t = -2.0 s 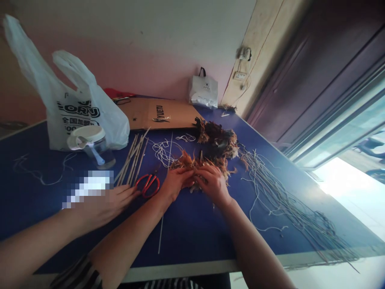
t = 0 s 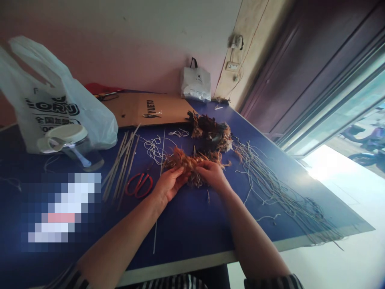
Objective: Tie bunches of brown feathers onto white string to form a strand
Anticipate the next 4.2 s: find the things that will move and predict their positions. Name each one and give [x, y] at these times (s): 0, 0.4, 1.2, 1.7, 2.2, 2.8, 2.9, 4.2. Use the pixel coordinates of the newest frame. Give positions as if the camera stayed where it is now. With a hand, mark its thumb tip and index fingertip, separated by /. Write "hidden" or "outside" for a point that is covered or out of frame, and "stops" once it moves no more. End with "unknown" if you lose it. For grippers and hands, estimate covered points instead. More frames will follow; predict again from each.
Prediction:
small bunch of brown feathers: [177, 160] [177, 160] [176, 160] [179, 159] [171, 156] [161, 144] [165, 145] [181, 160]
left hand: [185, 168]/[186, 165] [186, 170]/[186, 167] [183, 169]/[184, 167] [186, 170]/[186, 167] [175, 164]/[174, 162] [169, 157]/[168, 156] [171, 158]/[170, 157] [189, 173]/[191, 170]

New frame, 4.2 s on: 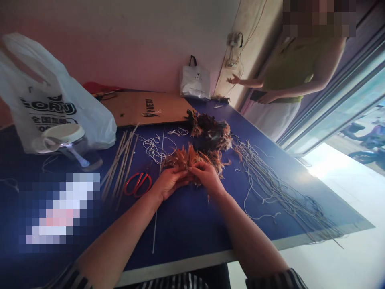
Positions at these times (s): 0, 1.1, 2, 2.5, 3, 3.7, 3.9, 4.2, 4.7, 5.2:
small bunch of brown feathers: [180, 159] [179, 156] [178, 151] [187, 155] [190, 152] [185, 153] [179, 154] [183, 160] [182, 163] [182, 167]
left hand: [188, 172]/[191, 169] [184, 168]/[186, 165] [183, 163]/[186, 159] [188, 168]/[194, 168] [190, 170]/[194, 174] [189, 167]/[191, 171] [185, 167]/[186, 168] [186, 174]/[187, 175] [183, 179]/[184, 183] [181, 188]/[182, 195]
right hand: [190, 168]/[192, 169] [184, 177]/[188, 163] [188, 167]/[186, 170] [188, 172]/[188, 176] [191, 170]/[191, 172] [187, 169]/[188, 177] [183, 177]/[187, 178] [185, 177]/[188, 181] [183, 176]/[182, 178] [176, 184]/[174, 180]

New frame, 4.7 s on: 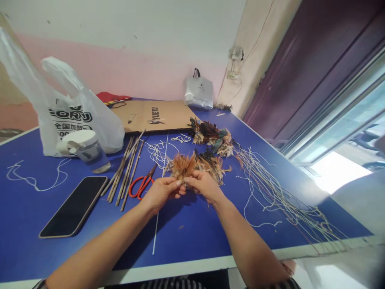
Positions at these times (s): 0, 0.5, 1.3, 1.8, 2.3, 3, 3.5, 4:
small bunch of brown feathers: [183, 168] [183, 172] [121, 146] [127, 146] [132, 136] outside outside hidden
length of white string: [158, 153] [158, 153] [158, 153] [158, 151] [160, 151] [130, 77] [176, 114] [129, 153]
left hand: [183, 183]/[185, 187] [182, 191]/[183, 198] [132, 156]/[135, 156] [137, 158]/[140, 158] [143, 148]/[144, 147] outside unknown
right hand: [184, 179]/[183, 182] [177, 187]/[175, 183] [179, 148]/[179, 148] [175, 137]/[174, 138] [173, 125]/[173, 119] [178, 124]/[173, 122] [237, 125]/[234, 129] [184, 166]/[180, 165]

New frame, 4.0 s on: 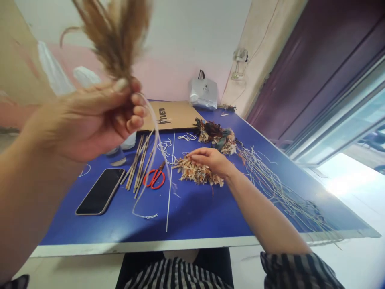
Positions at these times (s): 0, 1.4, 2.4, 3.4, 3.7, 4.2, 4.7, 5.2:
small bunch of brown feathers: [117, 34] [149, 156] [165, 164] [181, 163] [185, 164] [168, 159] [162, 170] [148, 174]
length of white string: [155, 144] [215, 182] [179, 179] [189, 181] [190, 178] [190, 181] [197, 194] [170, 195]
left hand: [127, 98]/[135, 103] [149, 171]/[151, 173] [165, 177]/[167, 179] [182, 176]/[184, 177] [184, 178]/[185, 181] [167, 172]/[168, 174] [160, 182]/[160, 185] [148, 188]/[148, 191]
right hand: [195, 158]/[190, 158] [289, 189]/[289, 193] [186, 176]/[189, 179] [188, 174]/[189, 173] [191, 173]/[192, 171] [208, 187]/[207, 189] [217, 183]/[214, 180] unknown

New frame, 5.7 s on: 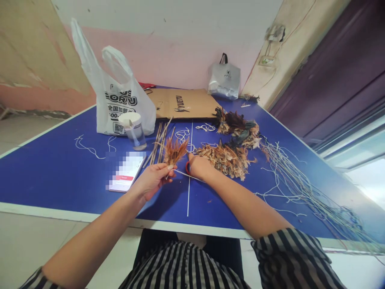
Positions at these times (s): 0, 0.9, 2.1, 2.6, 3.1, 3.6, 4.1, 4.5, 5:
small bunch of brown feathers: [174, 153] [189, 132] [181, 147] [203, 147] [198, 147] [200, 150] [196, 151] [186, 144] [179, 137]
length of white string: [191, 177] [218, 176] [202, 164] [197, 183] [202, 180] [203, 187] [199, 186] [208, 189] [221, 186]
red-handled scissors: [188, 167] [225, 207] [234, 180] [229, 184] [228, 184] [224, 181] [220, 177] [247, 176] [212, 211]
left hand: [175, 167]/[177, 168] [191, 147]/[192, 148] [181, 161]/[183, 161] [206, 165]/[208, 166] [202, 164]/[203, 167] [204, 165]/[203, 169] [200, 165]/[200, 170] [191, 159]/[189, 159] [186, 153]/[186, 152]
right hand: [191, 168]/[190, 158] [219, 204]/[205, 197] [224, 176]/[215, 171] [218, 179]/[210, 177] [219, 176]/[209, 174] [218, 171]/[212, 174] [215, 167]/[209, 171] [237, 166]/[232, 169] [204, 202]/[194, 209]

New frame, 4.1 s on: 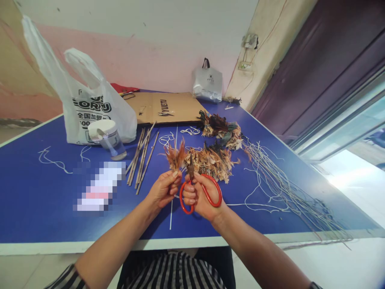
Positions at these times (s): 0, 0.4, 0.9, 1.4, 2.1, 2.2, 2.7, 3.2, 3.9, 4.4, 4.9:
small bunch of brown feathers: [176, 158] [165, 152] [155, 145] [151, 149] [169, 155] [169, 155] [171, 154] [173, 156] [173, 155] [171, 154] [156, 138]
length of white string: [178, 197] [189, 198] [202, 194] [203, 192] [171, 191] [166, 199] [177, 194] [177, 196] [193, 206] [201, 200] [197, 188]
red-handled scissors: [197, 186] [223, 183] [191, 224] [185, 204] [194, 195] [194, 194] [197, 189] [195, 191] [219, 174] [247, 181] [216, 208]
left hand: [180, 173]/[181, 178] [171, 167]/[169, 167] [165, 161]/[164, 161] [160, 161]/[160, 161] [174, 173]/[173, 175] [174, 172]/[173, 175] [175, 170]/[175, 173] [177, 172]/[177, 176] [176, 170]/[177, 173] [174, 168]/[175, 170] [163, 157]/[164, 157]
right hand: [194, 174]/[188, 179] [215, 173]/[211, 176] [183, 214]/[174, 222] [177, 194]/[171, 198] [187, 184]/[179, 189] [189, 183]/[181, 187] [188, 182]/[188, 186] [186, 184]/[189, 190] [212, 166]/[210, 175] [232, 177]/[231, 176] [220, 212]/[214, 208]

